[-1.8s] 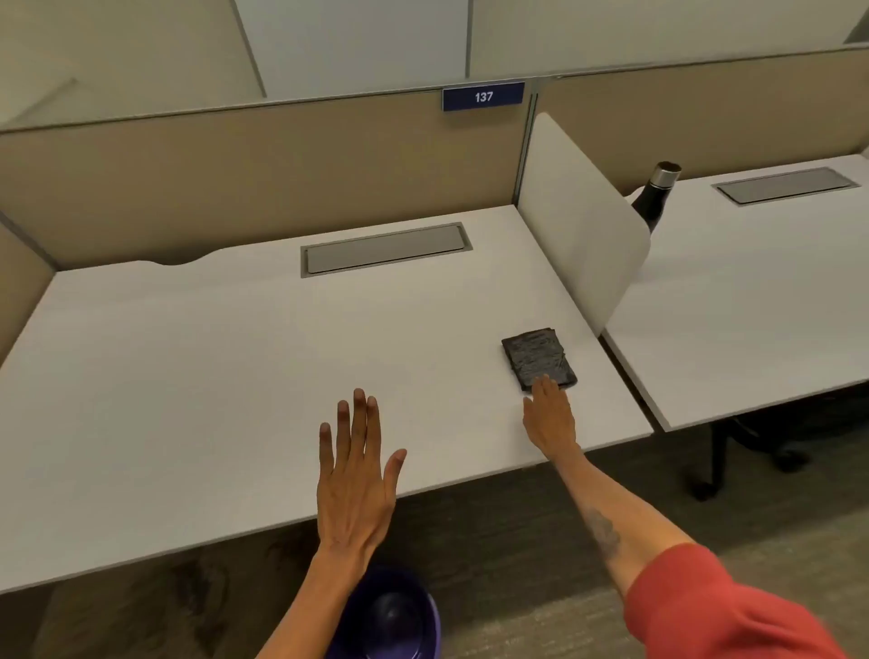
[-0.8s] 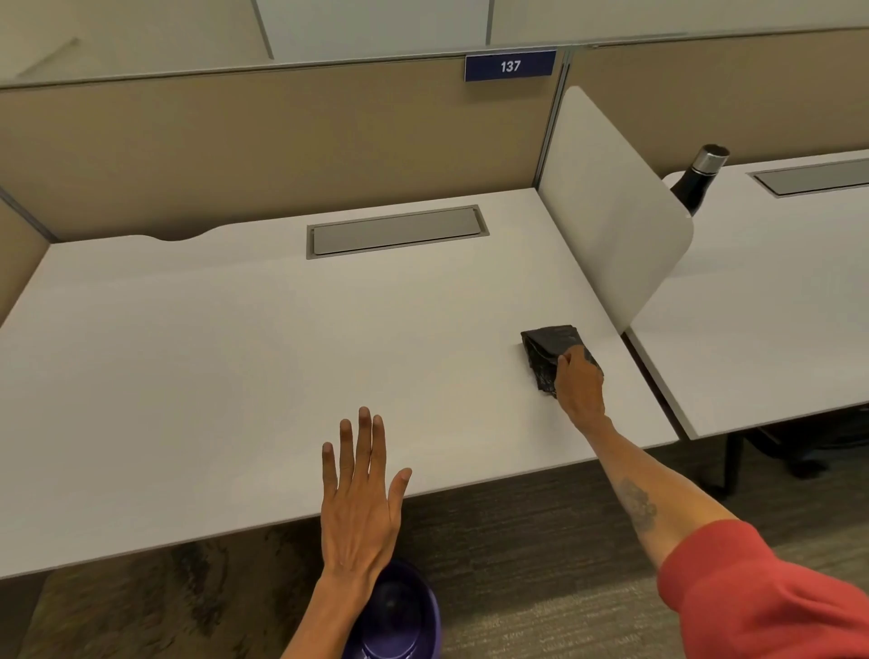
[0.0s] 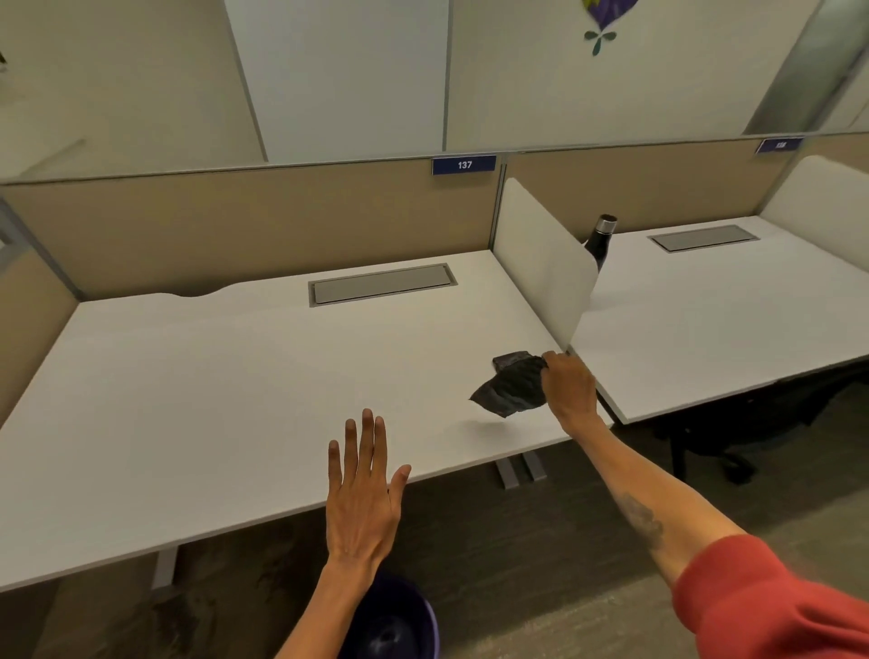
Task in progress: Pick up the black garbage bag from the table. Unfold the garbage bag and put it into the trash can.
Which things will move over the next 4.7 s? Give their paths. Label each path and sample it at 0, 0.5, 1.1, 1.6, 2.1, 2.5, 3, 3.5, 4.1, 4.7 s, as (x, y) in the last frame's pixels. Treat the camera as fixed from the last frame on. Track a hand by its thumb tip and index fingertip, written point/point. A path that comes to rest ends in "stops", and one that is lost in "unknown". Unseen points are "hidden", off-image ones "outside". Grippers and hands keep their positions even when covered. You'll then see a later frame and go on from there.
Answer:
black garbage bag: (513, 387) (443, 538) outside outside outside outside outside outside outside outside
left hand: (405, 466)/(373, 422) (363, 625)/(311, 533) outside outside outside (336, 649)/(327, 631) (281, 618)/(302, 599) outside outside outside
right hand: (555, 361)/(552, 359) (450, 500)/(446, 493) (449, 591)/(444, 573) outside (396, 654)/(390, 637) (365, 640)/(372, 613) (351, 648)/(355, 628) (359, 646)/(363, 633) (383, 642)/(373, 650) (448, 641)/(433, 637)

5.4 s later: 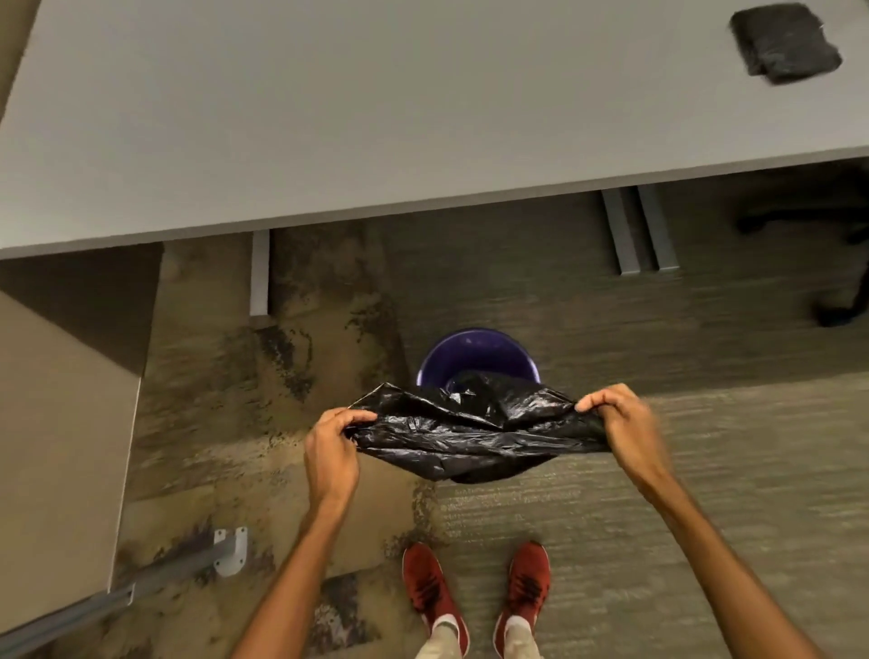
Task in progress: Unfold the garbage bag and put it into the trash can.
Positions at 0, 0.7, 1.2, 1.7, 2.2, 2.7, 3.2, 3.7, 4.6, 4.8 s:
black garbage bag: (474, 429) (463, 426) (470, 405) (521, 339) (512, 366) (511, 338) (497, 413) (489, 384) (477, 403) (482, 395)
left hand: (332, 445)/(366, 413) (329, 422)/(365, 416) (389, 404)/(366, 396) (460, 387)/(432, 334) (457, 389)/(437, 335) (451, 378)/(406, 342) (450, 424)/(422, 361) (439, 402)/(402, 352) (429, 428)/(401, 399) (433, 418)/(413, 385)
right hand: (605, 414)/(577, 411) (572, 427)/(555, 409) (576, 421)/(572, 361) (596, 355)/(612, 307) (588, 371)/(576, 331) (577, 362)/(608, 315) (565, 399)/(551, 364) (563, 384)/(564, 346) (529, 423)/(549, 378) (537, 413)/(553, 378)

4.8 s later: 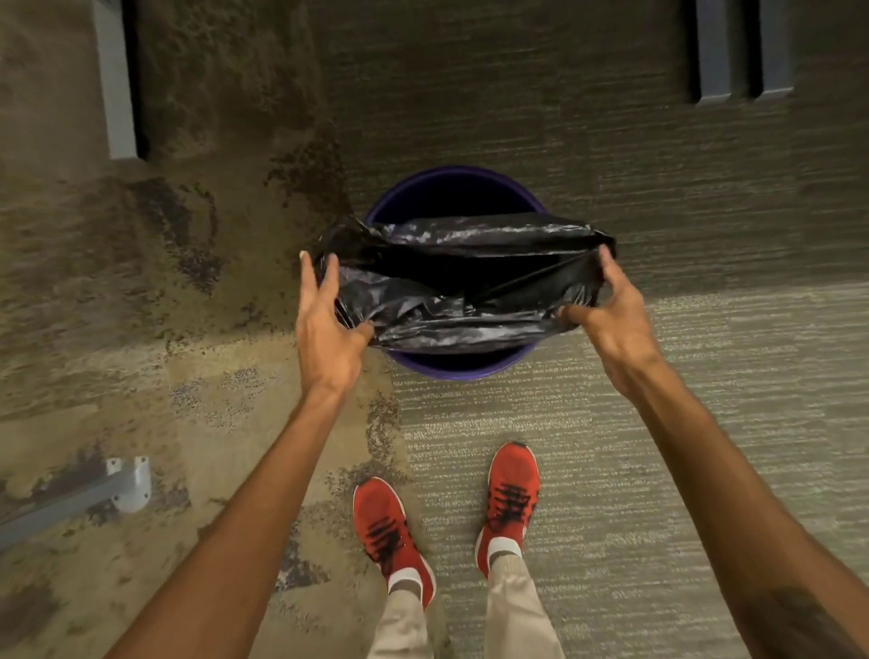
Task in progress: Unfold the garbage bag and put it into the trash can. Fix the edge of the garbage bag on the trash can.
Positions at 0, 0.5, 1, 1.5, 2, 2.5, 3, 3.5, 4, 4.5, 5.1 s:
black garbage bag: (462, 284) (459, 302) (463, 305) (460, 309) (463, 304) (461, 301) (456, 294) (460, 288) (456, 291) (458, 331) (462, 324)
purple trash can: (458, 272) (458, 272) (458, 272) (458, 272) (458, 272) (458, 272) (458, 272) (458, 272) (456, 274) (458, 323) (462, 318)
left hand: (372, 324)/(335, 264) (409, 363)/(345, 306) (417, 370)/(343, 315) (379, 359)/(360, 326) (361, 341)/(352, 305) (347, 270)/(353, 289) (362, 262)/(344, 234) (387, 254)/(370, 202) (398, 214)/(386, 175) (383, 247)/(377, 235) (406, 233)/(399, 222)
right hand: (559, 318)/(592, 257) (552, 350)/(580, 300) (552, 362)/(583, 308) (559, 336)/(563, 301) (570, 321)/(579, 281) (572, 273)/(563, 262) (537, 260)/(538, 216) (530, 229)/(536, 190) (521, 216)/(506, 173) (512, 243)/(494, 213) (517, 224)/(520, 228)

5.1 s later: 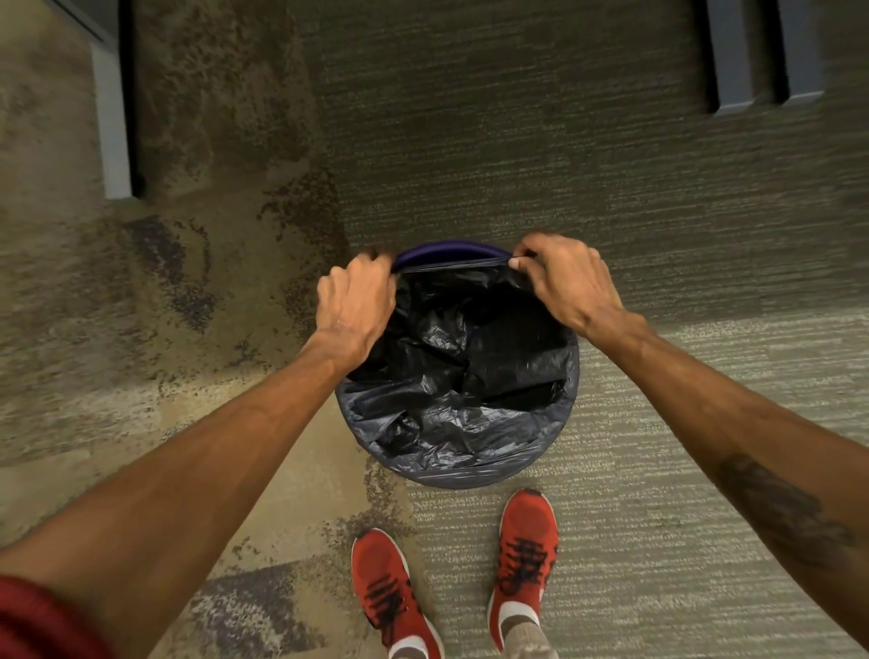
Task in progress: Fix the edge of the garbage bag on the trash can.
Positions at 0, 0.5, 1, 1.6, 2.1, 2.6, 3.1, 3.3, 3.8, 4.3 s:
left hand: (391, 271)/(385, 259) (375, 258)/(367, 260) (371, 284)/(384, 274) (399, 282)/(413, 260) (399, 274)/(411, 260) (408, 291)/(417, 270) (404, 262)/(398, 269) (406, 263)/(398, 270) (407, 280)/(408, 269) (409, 268)/(407, 267)
right hand: (516, 258)/(519, 261) (515, 244)/(513, 245) (513, 258)/(512, 262) (476, 283)/(469, 267) (477, 262)/(496, 284) (486, 284)/(504, 284) (490, 261)/(494, 276) (493, 280)/(499, 278) (516, 275)/(502, 268) (516, 252)/(506, 252)

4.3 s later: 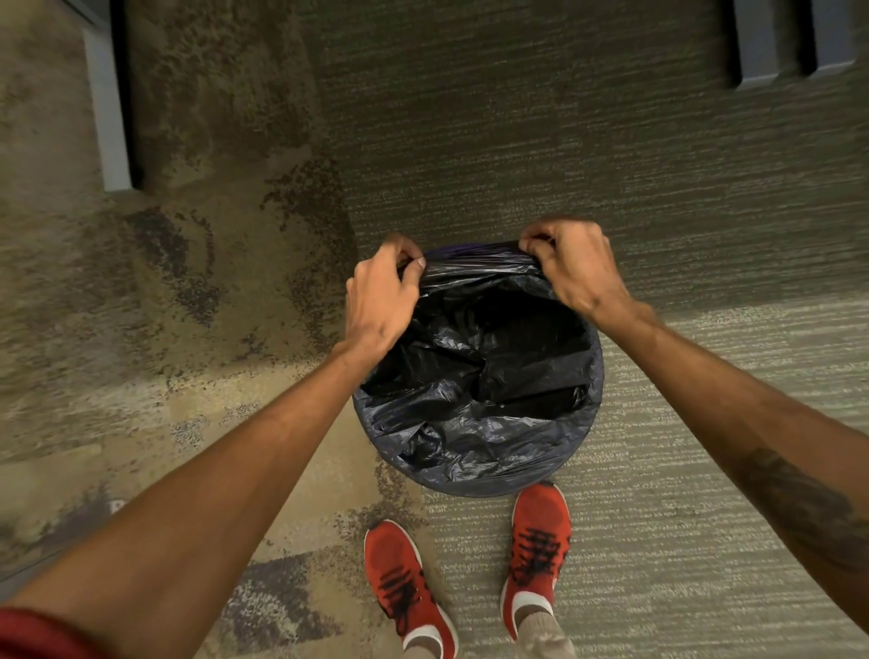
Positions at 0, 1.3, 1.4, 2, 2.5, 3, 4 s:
left hand: (419, 259)/(417, 259) (381, 289)/(404, 314) (365, 313)/(395, 332) (374, 356)/(389, 353) (329, 361)/(348, 359) (443, 491)/(436, 475) (335, 358)/(380, 360)
right hand: (530, 240)/(519, 240) (545, 282)/(527, 292) (567, 301)/(542, 314) (563, 337)/(552, 335) (592, 354)/(575, 356) (542, 460)/(536, 442) (595, 326)/(551, 331)

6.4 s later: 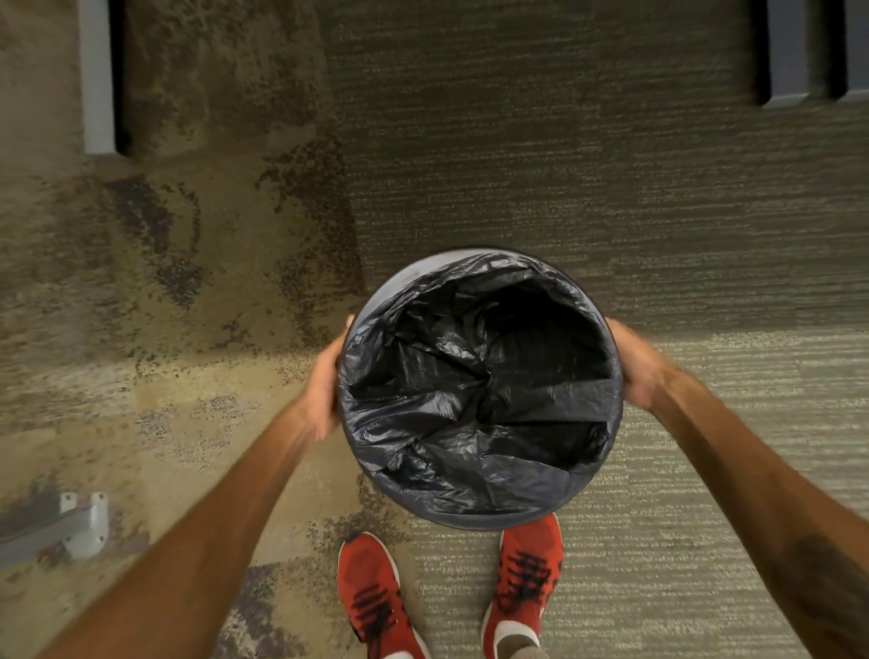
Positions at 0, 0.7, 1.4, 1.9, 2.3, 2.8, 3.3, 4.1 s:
black garbage bag: (479, 389) (482, 378) (479, 376) (481, 377) (480, 374) (484, 384) (292, 354) (100, 316)
purple trash can: (479, 389) (483, 377) (480, 376) (480, 376) (480, 376) (484, 384) (293, 353) (101, 316)
left hand: (359, 331)/(400, 342) (305, 383)/(330, 381) (498, 460)/(447, 391) (485, 391)/(476, 369) (464, 374)/(449, 342) (380, 439)/(339, 397) (179, 428)/(167, 394) (14, 394)/(18, 371)
right hand: (568, 315)/(548, 324) (624, 361)/(610, 363) (488, 448)/(507, 357) (500, 418)/(502, 366) (492, 419)/(501, 371) (586, 440)/(591, 412) (391, 395)/(384, 367) (200, 323)/(211, 301)

